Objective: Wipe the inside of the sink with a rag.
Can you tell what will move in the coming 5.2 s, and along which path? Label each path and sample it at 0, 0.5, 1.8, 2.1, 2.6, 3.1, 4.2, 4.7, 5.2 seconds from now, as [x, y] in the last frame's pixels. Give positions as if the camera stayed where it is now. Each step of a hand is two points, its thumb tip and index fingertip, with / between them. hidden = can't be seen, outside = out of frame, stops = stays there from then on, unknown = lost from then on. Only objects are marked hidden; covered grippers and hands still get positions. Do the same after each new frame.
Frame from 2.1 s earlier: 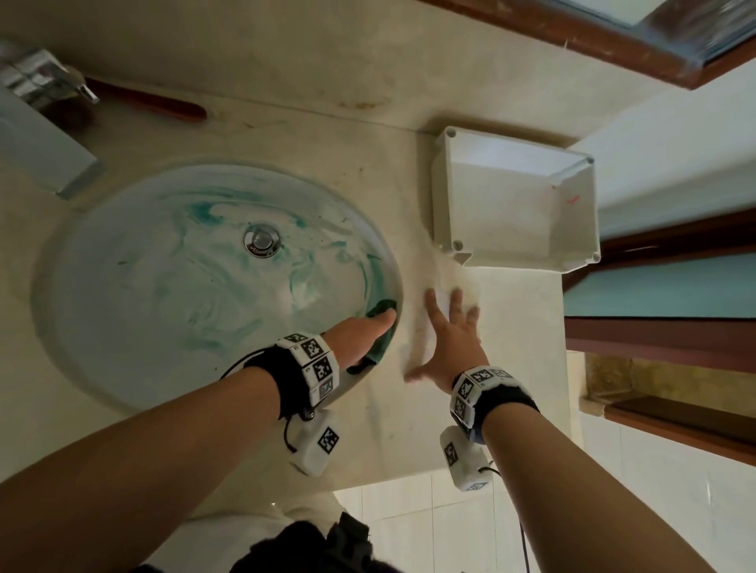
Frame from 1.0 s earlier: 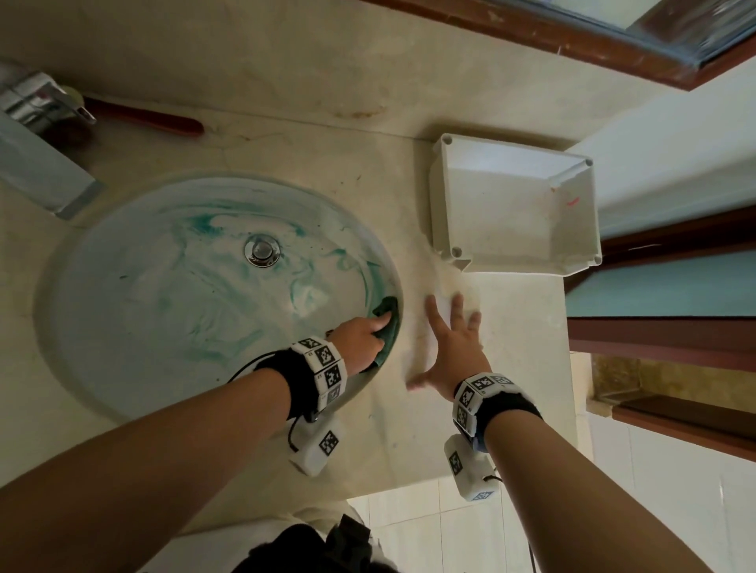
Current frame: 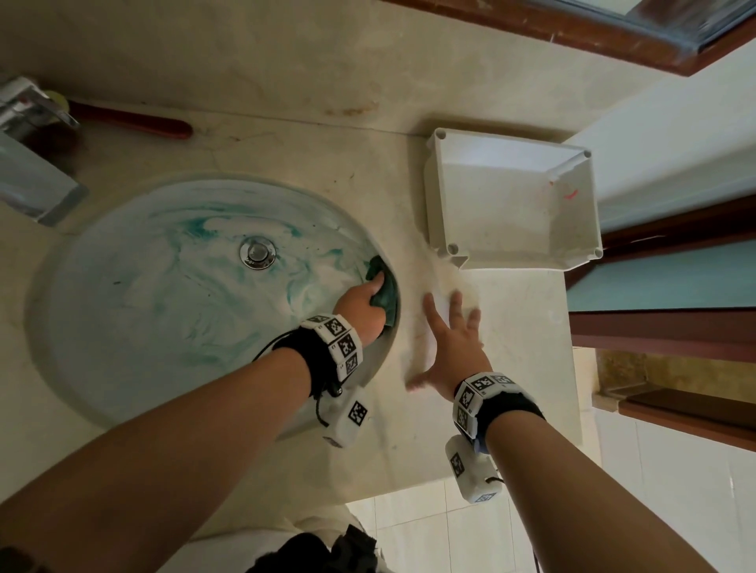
dark green rag: [385, 291] [384, 291] [364, 248] [378, 267] [366, 250] [359, 241] hidden hidden [330, 220]
left hand: [375, 307]/[379, 269] [373, 302]/[378, 267] [356, 257]/[353, 228] [378, 276]/[371, 250] [366, 259]/[356, 229] [354, 249]/[346, 224] unknown

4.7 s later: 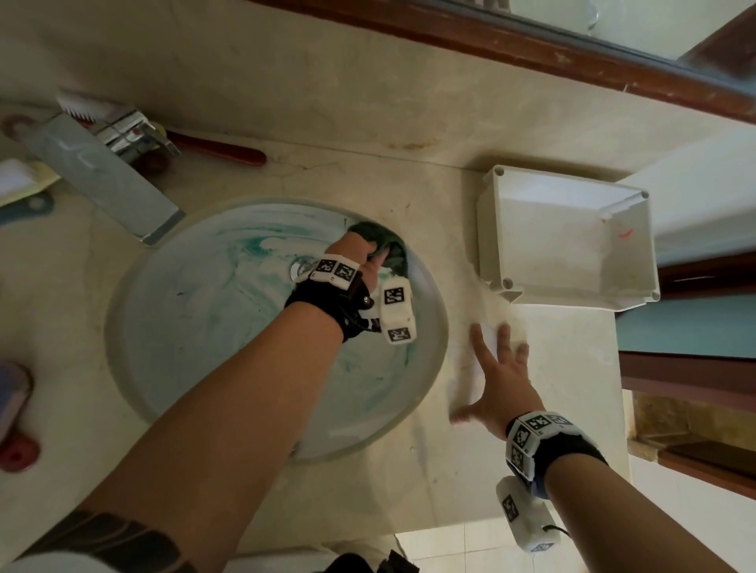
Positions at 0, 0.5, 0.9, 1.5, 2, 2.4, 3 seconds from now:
dark green rag: hidden [382, 247] [381, 304] [340, 343] [347, 319] [371, 253] [324, 219]
right hand: [450, 420]/[478, 321] [450, 419]/[478, 321] [450, 412]/[477, 322] [324, 383]/[338, 325] [352, 324]/[366, 306] [372, 262]/[391, 261] [337, 227]/[343, 225]

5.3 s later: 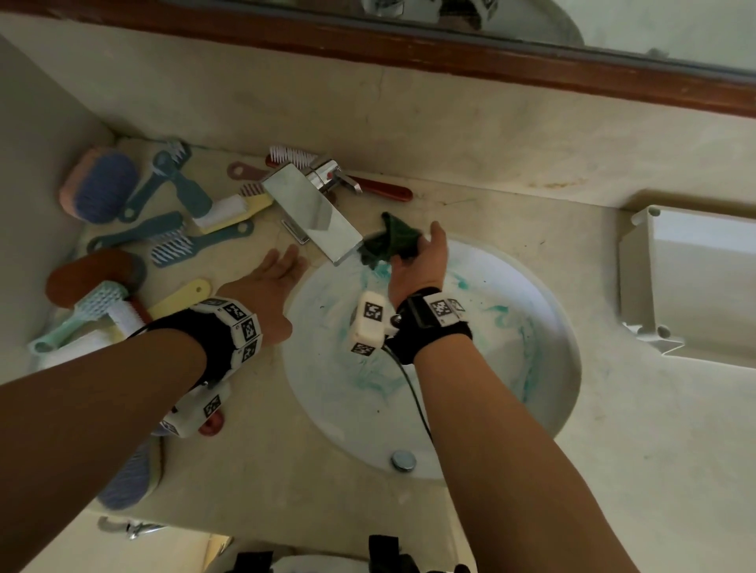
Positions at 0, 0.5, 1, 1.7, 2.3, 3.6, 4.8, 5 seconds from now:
dark green rag: hidden hidden [378, 243] [323, 274] [320, 282] [295, 336] [308, 359] [324, 410]
left hand: [277, 324]/[304, 257] [279, 323]/[304, 256] [276, 323]/[303, 256] [272, 318]/[302, 256] [268, 315]/[302, 256] [248, 348]/[270, 280] [257, 342]/[268, 280] [262, 345]/[267, 281]

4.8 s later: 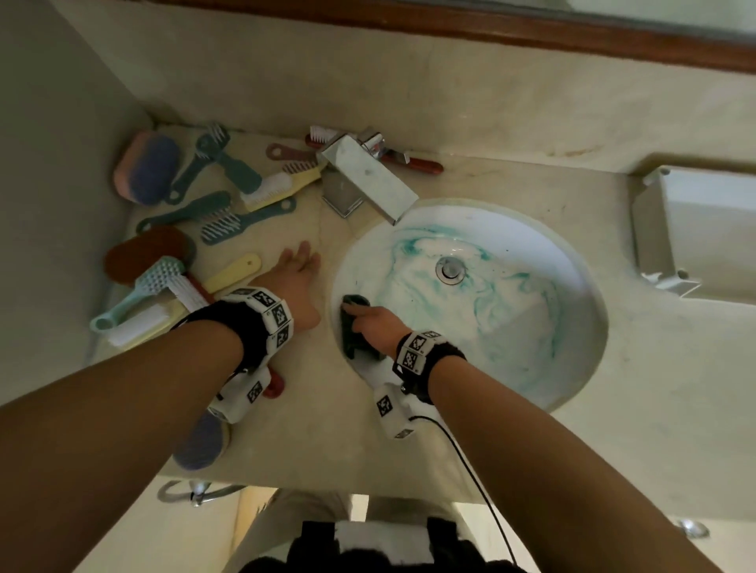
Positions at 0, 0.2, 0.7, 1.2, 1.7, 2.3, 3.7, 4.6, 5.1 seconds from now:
dark green rag: [354, 327] [375, 373] [379, 375] [378, 357] [365, 261] [343, 287] [341, 304] [351, 299] [352, 311]
left hand: [310, 311]/[314, 253] [316, 313]/[313, 254] [351, 402]/[319, 328] [359, 434]/[316, 346] stops
right hand: [353, 326]/[340, 312] [380, 363]/[356, 360] [394, 387]/[370, 359] [386, 356]/[359, 336] [371, 265]/[370, 241] [350, 289]/[347, 267] [347, 310]/[339, 282] [344, 303]/[347, 280] [348, 311]/[341, 307]

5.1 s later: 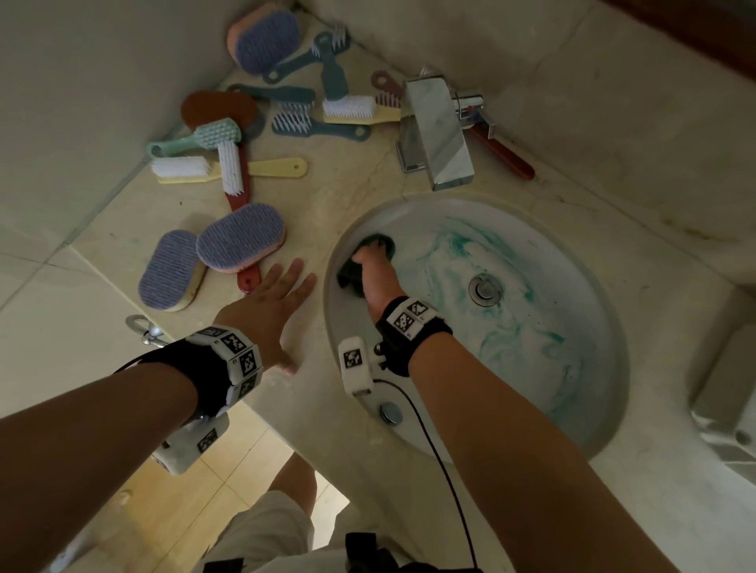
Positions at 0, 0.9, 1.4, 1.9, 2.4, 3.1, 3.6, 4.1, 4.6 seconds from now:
dark green rag: [360, 261] [356, 277] [364, 286] [370, 291] [367, 316] [373, 369] [376, 362] [383, 361] [391, 363]
right hand: [354, 256]/[356, 254] [353, 284]/[367, 260] [348, 306]/[359, 274] [356, 316]/[360, 285] [370, 314]/[374, 289] [386, 383]/[366, 351] [389, 383]/[367, 349] [394, 383]/[380, 351] [399, 389]/[384, 358]

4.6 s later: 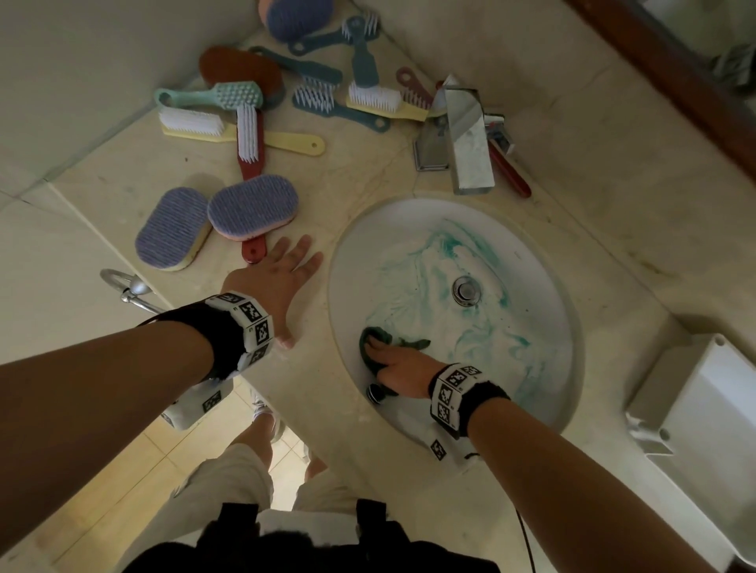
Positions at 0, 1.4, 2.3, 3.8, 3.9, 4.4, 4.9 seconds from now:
dark green rag: [378, 348] [373, 308] [377, 336] [382, 277] [374, 296] [377, 289] [376, 280]
left hand: [286, 345]/[316, 252] [287, 344]/[317, 249] [301, 346]/[313, 264] [310, 355]/[313, 264] stops
right hand: [384, 373]/[370, 343] [374, 332]/[373, 306] [372, 365]/[365, 332] [365, 313]/[366, 269] [362, 335]/[360, 292] [356, 326]/[368, 281] [352, 311]/[372, 274]

